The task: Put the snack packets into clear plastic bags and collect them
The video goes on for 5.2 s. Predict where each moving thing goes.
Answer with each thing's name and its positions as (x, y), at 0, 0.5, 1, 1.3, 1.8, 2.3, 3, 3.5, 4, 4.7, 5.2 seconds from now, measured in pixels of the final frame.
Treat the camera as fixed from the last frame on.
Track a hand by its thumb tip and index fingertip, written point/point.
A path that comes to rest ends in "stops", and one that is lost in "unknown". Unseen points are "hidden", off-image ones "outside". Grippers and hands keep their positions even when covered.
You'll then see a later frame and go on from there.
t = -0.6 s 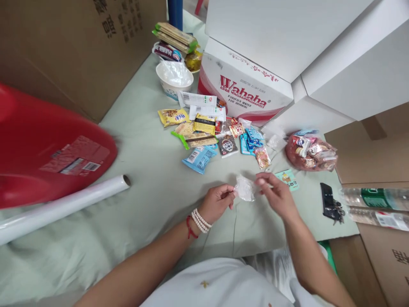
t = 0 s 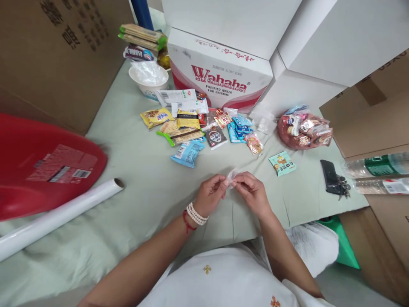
clear plastic bag: (231, 178) (241, 176) (236, 178) (236, 178) (234, 178) (236, 177) (251, 174) (244, 179) (239, 178) (243, 181) (246, 175)
left hand: (231, 182)/(229, 187) (229, 182)/(224, 184) (231, 182)/(228, 184) (227, 178)/(225, 183) (227, 178)/(224, 184) (228, 180)/(225, 186) (211, 165)/(207, 171) (219, 171)/(215, 176) (214, 171)/(211, 175) (217, 172)/(215, 172) (217, 171)/(214, 176)
right hand: (231, 183)/(230, 184) (255, 174)/(249, 172) (239, 181)/(240, 177) (237, 177)/(236, 179) (235, 179)/(233, 182) (233, 182)/(230, 183) (289, 181)/(290, 181) (258, 173)/(255, 173) (239, 172)/(240, 177) (231, 176)/(227, 178) (241, 193)/(240, 195)

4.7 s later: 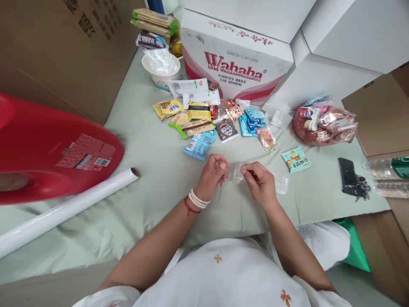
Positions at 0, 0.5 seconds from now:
right hand: (243, 171)/(239, 173) (252, 189)/(251, 190)

